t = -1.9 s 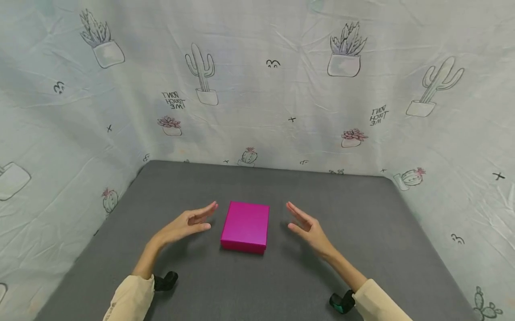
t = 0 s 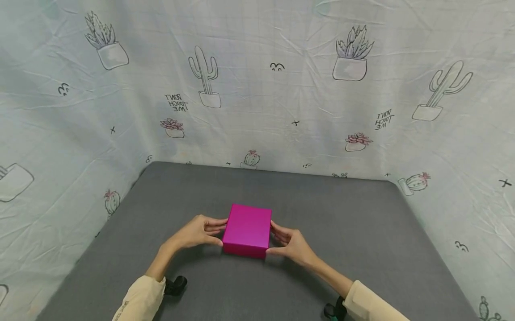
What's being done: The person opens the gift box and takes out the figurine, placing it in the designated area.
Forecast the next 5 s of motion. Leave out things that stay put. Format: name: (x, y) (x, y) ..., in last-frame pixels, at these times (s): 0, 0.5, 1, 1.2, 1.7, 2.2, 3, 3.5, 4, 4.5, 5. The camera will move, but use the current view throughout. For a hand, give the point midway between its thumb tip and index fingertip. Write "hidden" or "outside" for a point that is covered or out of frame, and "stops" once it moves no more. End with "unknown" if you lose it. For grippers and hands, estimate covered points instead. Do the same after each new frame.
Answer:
magenta box lid: (248, 227) (248, 223) (240, 219) (232, 218) (208, 216) (187, 215) (172, 213) (170, 212) (167, 213) (161, 222) (160, 222)
left hand: (222, 235) (222, 230) (211, 226) (203, 226) (177, 226) (155, 226) (141, 229) (136, 226) (132, 227) (131, 227) (131, 232)
right hand: (266, 238) (267, 232) (260, 227) (252, 225) (227, 221) (208, 218) (187, 215) (191, 208) (185, 216) (179, 226) (173, 232)

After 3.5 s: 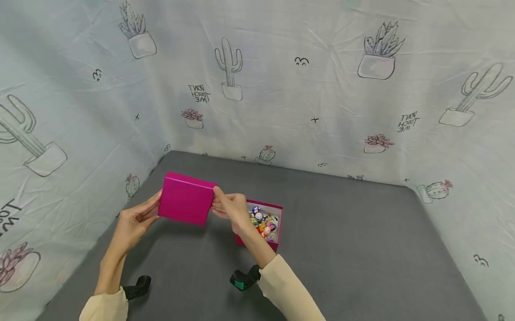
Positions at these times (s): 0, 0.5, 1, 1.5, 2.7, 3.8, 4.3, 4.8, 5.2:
magenta box lid: (188, 199) (185, 199) (179, 207) (177, 208) (186, 211) stops
left hand: (155, 209) (152, 210) (150, 210) (149, 215) (158, 222) (183, 208) (230, 216) (238, 226) (238, 227)
right hand: (209, 196) (203, 203) (195, 213) (189, 218) (191, 225) (239, 198) (281, 207) (270, 228) (265, 233)

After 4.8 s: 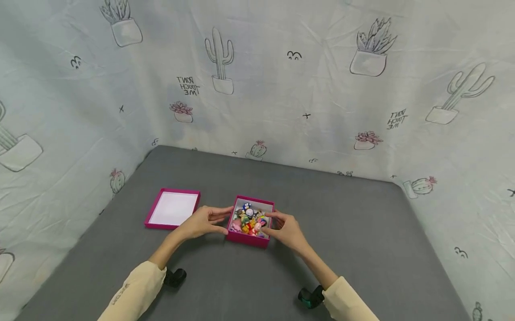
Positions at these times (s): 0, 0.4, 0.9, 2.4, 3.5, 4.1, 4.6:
pink bunny figurine: (257, 228) (258, 227) (258, 227) (282, 205) (302, 216) (298, 219) (297, 215)
right hand: (261, 224) (255, 228) (253, 231) (276, 201) (298, 220) (292, 223) (292, 219)

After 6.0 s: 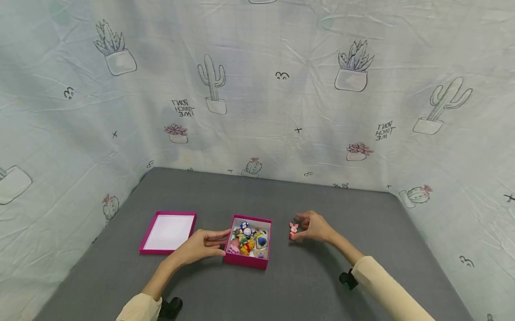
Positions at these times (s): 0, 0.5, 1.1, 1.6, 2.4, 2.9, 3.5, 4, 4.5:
yellow and blue crowned figurine: (262, 240) (262, 240) (262, 240) (262, 240) (258, 240) (259, 240) (262, 225) (279, 213) (279, 223)
right hand: (293, 228) (284, 226) (265, 235) (258, 237) (253, 246) (255, 250) (257, 231) (274, 217) (273, 223)

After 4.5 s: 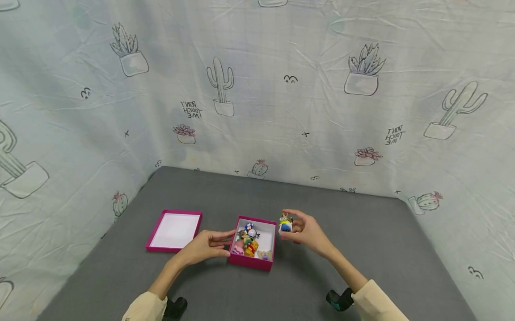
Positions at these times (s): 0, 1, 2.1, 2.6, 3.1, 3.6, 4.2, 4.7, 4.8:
yellow and blue crowned figurine: (286, 225) (325, 228) (323, 235) stops
right hand: (280, 225) (321, 229) (318, 235) (316, 234) (319, 233) (307, 221) (277, 245) (265, 250) (264, 251)

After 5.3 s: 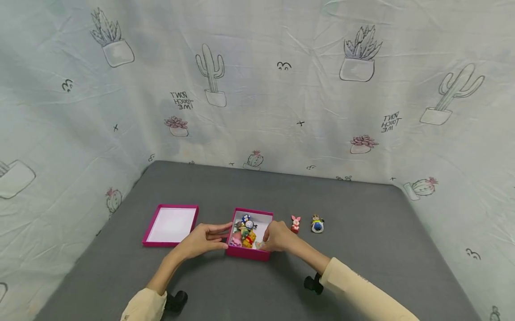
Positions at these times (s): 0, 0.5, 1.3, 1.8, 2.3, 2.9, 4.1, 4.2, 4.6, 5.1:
beige and lavender figurine: (261, 245) (261, 243) (263, 237) (263, 214) (283, 212) (324, 217) (342, 229) stops
left hand: (226, 237) (227, 237) (227, 237) (226, 236) (225, 237) (228, 249) stops
right hand: (258, 249) (258, 245) (258, 243) (258, 220) (279, 218) (321, 220) (340, 233) (339, 233) stops

